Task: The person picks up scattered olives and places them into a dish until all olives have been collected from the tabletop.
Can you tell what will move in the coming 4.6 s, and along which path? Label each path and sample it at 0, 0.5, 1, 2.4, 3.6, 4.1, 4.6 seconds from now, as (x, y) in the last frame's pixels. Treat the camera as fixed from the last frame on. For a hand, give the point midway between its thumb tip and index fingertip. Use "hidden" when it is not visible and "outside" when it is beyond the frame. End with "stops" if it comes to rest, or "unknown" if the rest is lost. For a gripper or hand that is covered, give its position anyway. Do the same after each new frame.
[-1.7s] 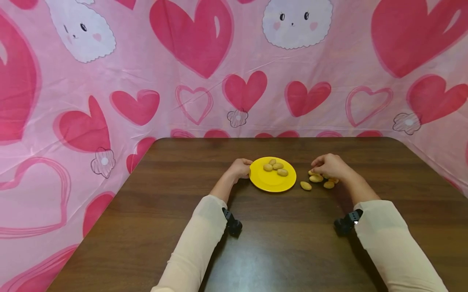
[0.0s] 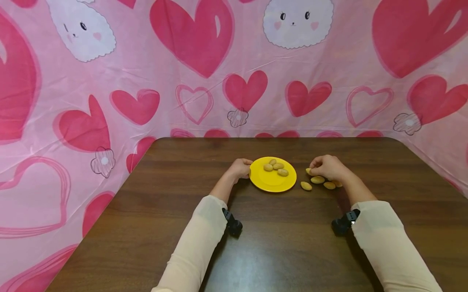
tan olive: (309, 171) (303, 170) (295, 169) (267, 169) (266, 173) stops
right hand: (312, 173) (305, 172) (296, 170) (267, 170) stops

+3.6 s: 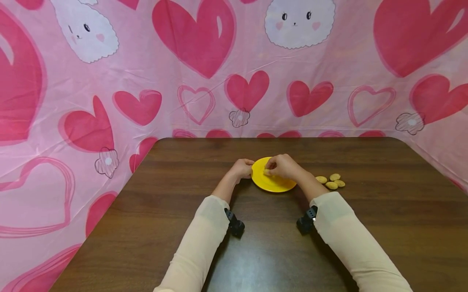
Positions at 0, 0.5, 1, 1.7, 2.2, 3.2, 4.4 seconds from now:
right hand: (267, 173) (267, 173) (269, 170) (297, 155) (316, 153) (338, 169) (337, 177)

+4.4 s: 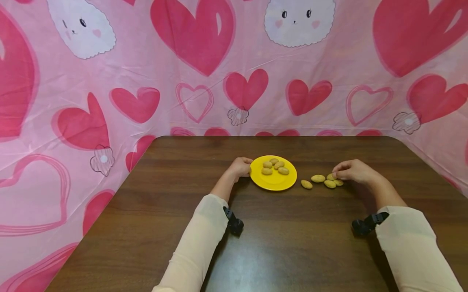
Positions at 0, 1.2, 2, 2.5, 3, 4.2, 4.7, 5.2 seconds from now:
tan olive: (332, 176) (323, 167) (301, 164) (292, 165) (281, 168) (269, 176) stops
right hand: (335, 176) (327, 165) (305, 162) (296, 164) (284, 167) (269, 175) stops

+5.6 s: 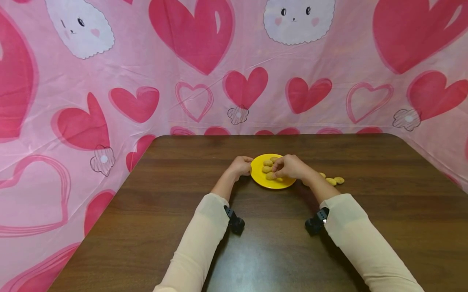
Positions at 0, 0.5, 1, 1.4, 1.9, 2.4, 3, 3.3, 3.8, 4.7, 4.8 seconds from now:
tan olive: (322, 175) (322, 175) (322, 175) (322, 175) (322, 175) (319, 175) (318, 176) (317, 176) (315, 173) (301, 170) (299, 169)
right hand: (273, 176) (275, 173) (286, 164) (297, 165) (310, 168) (317, 173) (320, 177) (320, 177) (317, 174) (302, 170) (299, 170)

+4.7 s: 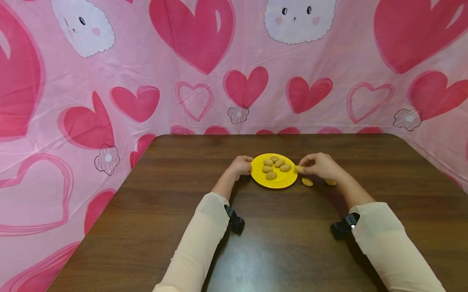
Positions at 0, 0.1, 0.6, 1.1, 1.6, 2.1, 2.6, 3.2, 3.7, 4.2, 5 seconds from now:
tan olive: (301, 170) (299, 169) (290, 171) (284, 171) (281, 170) stops
right hand: (302, 170) (300, 169) (292, 170) (285, 170) (281, 169) (281, 170) (281, 170) (280, 170) (285, 169) (296, 174) (307, 182)

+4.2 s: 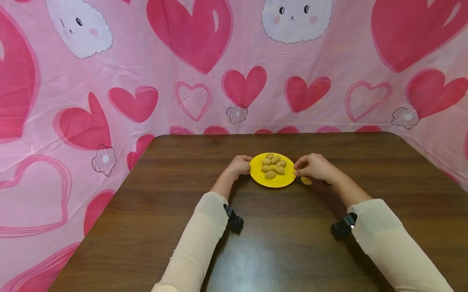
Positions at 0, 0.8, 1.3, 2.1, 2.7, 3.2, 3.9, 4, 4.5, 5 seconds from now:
tan olive: (306, 180) (307, 181) (306, 181) (303, 176) (298, 172) (293, 169) (287, 168) stops
right hand: (295, 172) (306, 181) (307, 184) (304, 179) (298, 173) (293, 169) (288, 167) stops

